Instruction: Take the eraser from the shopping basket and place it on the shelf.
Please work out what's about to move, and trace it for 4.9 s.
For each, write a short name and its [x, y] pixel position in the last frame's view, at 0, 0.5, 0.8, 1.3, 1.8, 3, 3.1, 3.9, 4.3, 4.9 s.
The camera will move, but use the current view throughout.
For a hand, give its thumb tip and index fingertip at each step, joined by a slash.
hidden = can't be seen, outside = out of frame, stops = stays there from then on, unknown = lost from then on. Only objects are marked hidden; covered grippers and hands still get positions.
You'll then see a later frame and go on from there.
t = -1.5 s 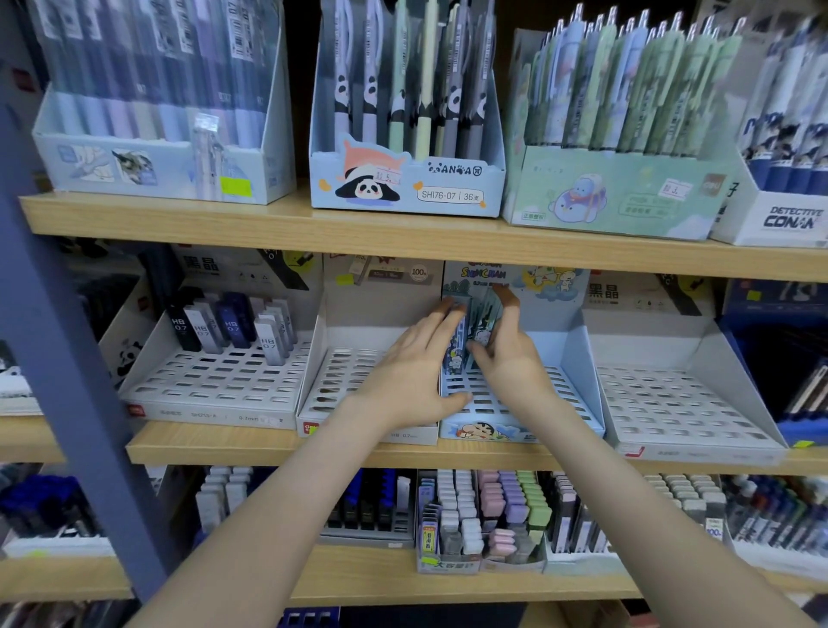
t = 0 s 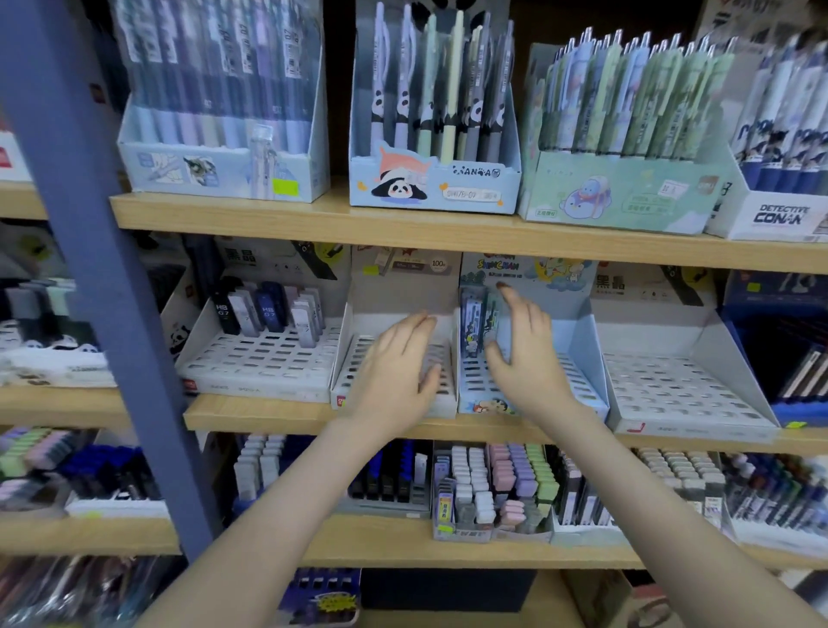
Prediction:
left hand: [438, 359]/[433, 311] [301, 513]/[306, 459] [284, 512]/[292, 471] outside outside outside outside outside outside outside
right hand: [489, 334]/[499, 284] [308, 502]/[296, 455] [291, 513]/[280, 463] outside outside outside outside outside outside outside

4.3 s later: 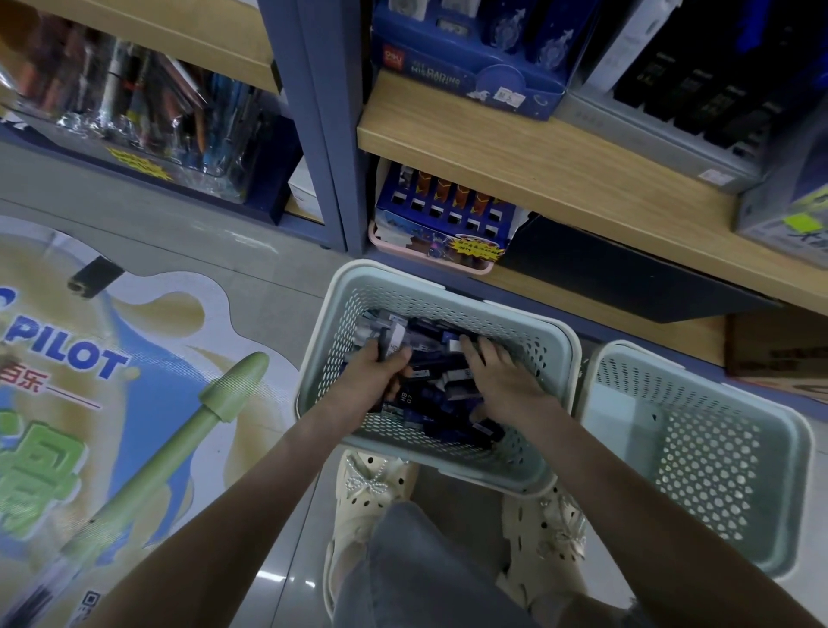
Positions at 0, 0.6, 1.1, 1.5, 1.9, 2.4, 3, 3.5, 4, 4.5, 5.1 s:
blue lead case: hidden hidden hidden hidden [445, 358] [497, 318] hidden hidden hidden hidden hidden
white HB lead case: hidden hidden [434, 340] [405, 341] [406, 340] [455, 289] hidden hidden hidden hidden hidden
white-gray HB lead case: [392, 347] [404, 348] [416, 349] [391, 350] [393, 350] [429, 314] hidden hidden hidden hidden hidden
left hand: [408, 352]/[407, 354] [420, 347]/[419, 346] [437, 349]/[443, 324] [410, 350]/[413, 343] [411, 352]/[412, 345] [476, 310]/[473, 285] unknown
right hand: [472, 413]/[464, 333] [481, 403]/[461, 377] [427, 339]/[423, 320] [477, 435]/[446, 359] [471, 417]/[447, 381] [477, 306]/[472, 277] unknown

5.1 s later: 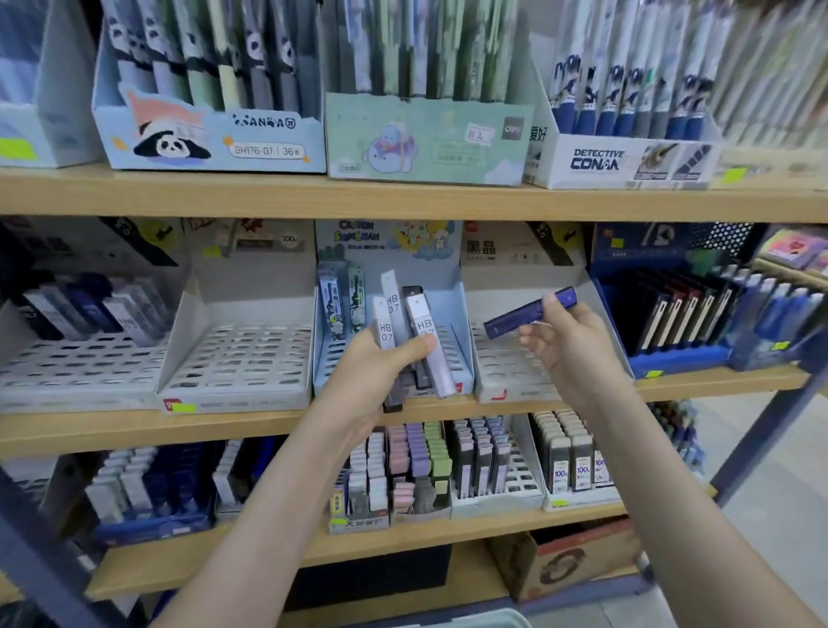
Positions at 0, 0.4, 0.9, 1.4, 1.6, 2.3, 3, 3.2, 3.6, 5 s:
blue lead case: [529, 312] [504, 299] [504, 300] [492, 295] [483, 292] stops
pale gray HB lead case: [430, 344] [419, 325] [416, 324] [417, 323] [414, 323] [425, 323] [508, 291] [506, 292] [504, 294] hidden
black HB lead case: [417, 337] [404, 315] [403, 315] [403, 316] [399, 314] [412, 316] [433, 313] [430, 311] [434, 311] [492, 293]
white HB lead case: [395, 312] [381, 296] [380, 298] [381, 296] [378, 297] [390, 299] [409, 296] [405, 293] [411, 292] [441, 294]
white-gray HB lead case: [386, 343] [376, 325] [374, 323] [374, 322] [371, 323] [382, 323] [398, 321] [394, 319] [400, 317] [425, 318]
left hand: [432, 339]/[429, 327] [421, 319]/[416, 308] [416, 318]/[415, 306] [416, 317]/[413, 306] [413, 318]/[410, 306] [425, 317]/[423, 305] [440, 317]/[444, 310] [436, 313]/[439, 306] [441, 314]/[441, 303] [464, 319]/[464, 306]
right hand: [543, 293]/[542, 296] [505, 282]/[508, 290] [505, 282]/[508, 291] [483, 282]/[496, 285] [473, 287]/[489, 277] [484, 277]/[492, 271] [501, 296]/[506, 285] [498, 296]/[501, 286] [496, 301]/[497, 293] [489, 284]/[491, 280]

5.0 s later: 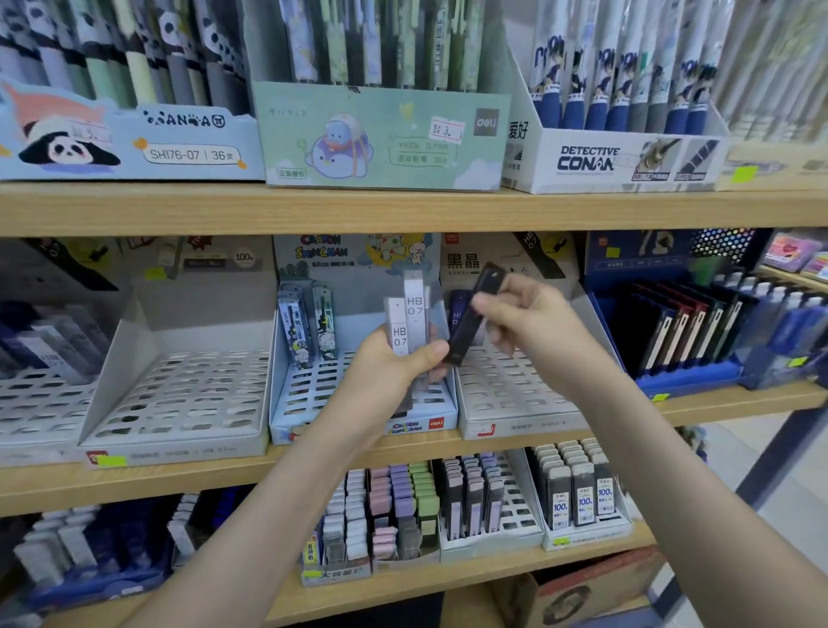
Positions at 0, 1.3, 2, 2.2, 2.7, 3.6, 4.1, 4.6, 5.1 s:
black HB lead case: [474, 315] [500, 314] hidden hidden hidden hidden hidden hidden hidden
white HB lead case: [415, 317] [418, 328] [479, 326] [512, 299] [490, 319] hidden hidden hidden [482, 325]
translucent gray HB lead case: hidden hidden [459, 338] [435, 341] [419, 335] [463, 346] [484, 328] [501, 322] [494, 325]
white-gray HB lead case: [399, 344] [400, 345] [438, 343] [411, 341] [393, 338] [437, 344] [437, 342] [397, 332] [423, 349]
left hand: [443, 345]/[442, 330] [438, 335]/[445, 331] [477, 342]/[490, 335] [452, 330]/[458, 325] [434, 326]/[437, 322] [476, 348]/[487, 343] [475, 346]/[482, 338] [431, 314]/[430, 332] [438, 327]/[448, 332]
right hand: [471, 304]/[472, 299] [494, 309]/[496, 304] [470, 308]/[472, 314] [512, 282]/[517, 285] [482, 312]/[494, 302] [456, 313]/[459, 307] [482, 307]/[481, 310] [511, 307]/[502, 287] [499, 314]/[497, 295]

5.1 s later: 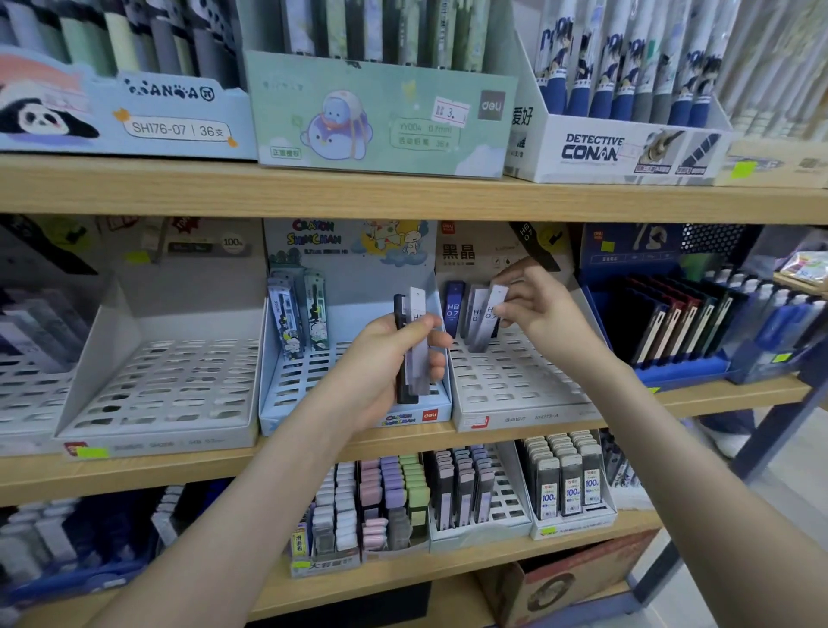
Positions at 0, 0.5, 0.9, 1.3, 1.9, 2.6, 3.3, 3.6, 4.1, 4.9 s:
white-gray HB lead case: [418, 341] [420, 344] [421, 369] [479, 322] [491, 325] stops
black HB lead case: [404, 348] [401, 355] [408, 373] [405, 356] [410, 351] [420, 353] [421, 353] [418, 352] [417, 355] [498, 311]
left hand: [434, 319]/[443, 324] [430, 318]/[449, 325] [432, 326]/[456, 344] [419, 320]/[441, 327] [413, 316]/[438, 319] [416, 305]/[453, 323] [421, 305]/[450, 324] [416, 306]/[446, 324] [419, 307]/[448, 326] [439, 301]/[465, 322]
right hand: [494, 307]/[493, 287] [484, 292]/[476, 274] [422, 320]/[432, 312] [506, 277]/[515, 273] [486, 293]/[507, 284] [506, 316]/[485, 300] [510, 322]/[489, 294] [507, 325]/[491, 284] [494, 312]/[490, 280] [505, 314]/[493, 303]

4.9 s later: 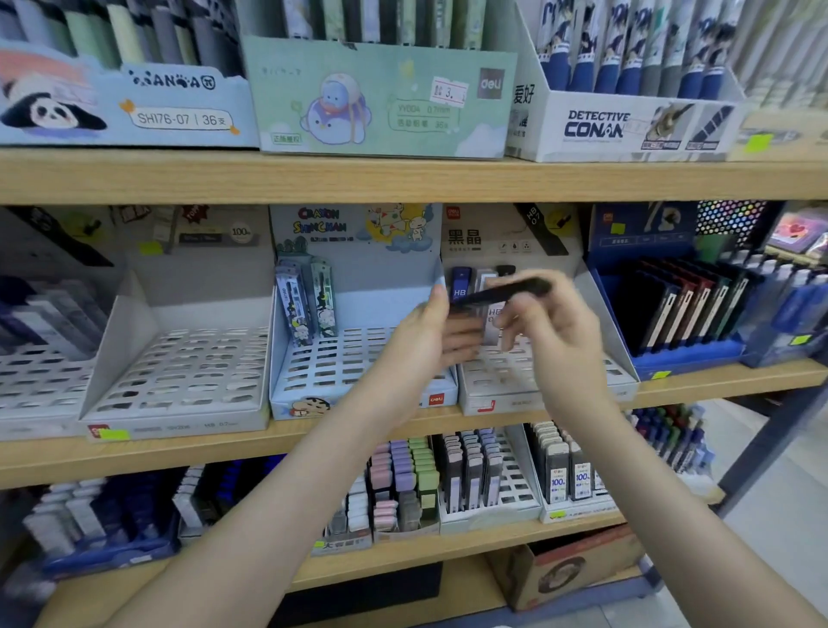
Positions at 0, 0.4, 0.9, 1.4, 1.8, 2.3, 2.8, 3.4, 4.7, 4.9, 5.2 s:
black HB lead case: [499, 293] [540, 304] [524, 294] [530, 321] [539, 291] [512, 298] [509, 301] [509, 301] hidden hidden hidden
left hand: [444, 286]/[471, 307] [509, 386]/[493, 332] [507, 389]/[480, 355] [506, 388]/[480, 352] [507, 401]/[477, 354] [506, 400]/[477, 355] [506, 400]/[474, 357] [267, 518]/[277, 475] outside outside outside
right hand: [510, 297]/[497, 287] [538, 285]/[542, 288] [509, 276]/[526, 277] [539, 314]/[539, 310] [534, 299]/[532, 289] [506, 311]/[495, 295] [529, 299]/[512, 266] [324, 488]/[313, 454] outside outside outside

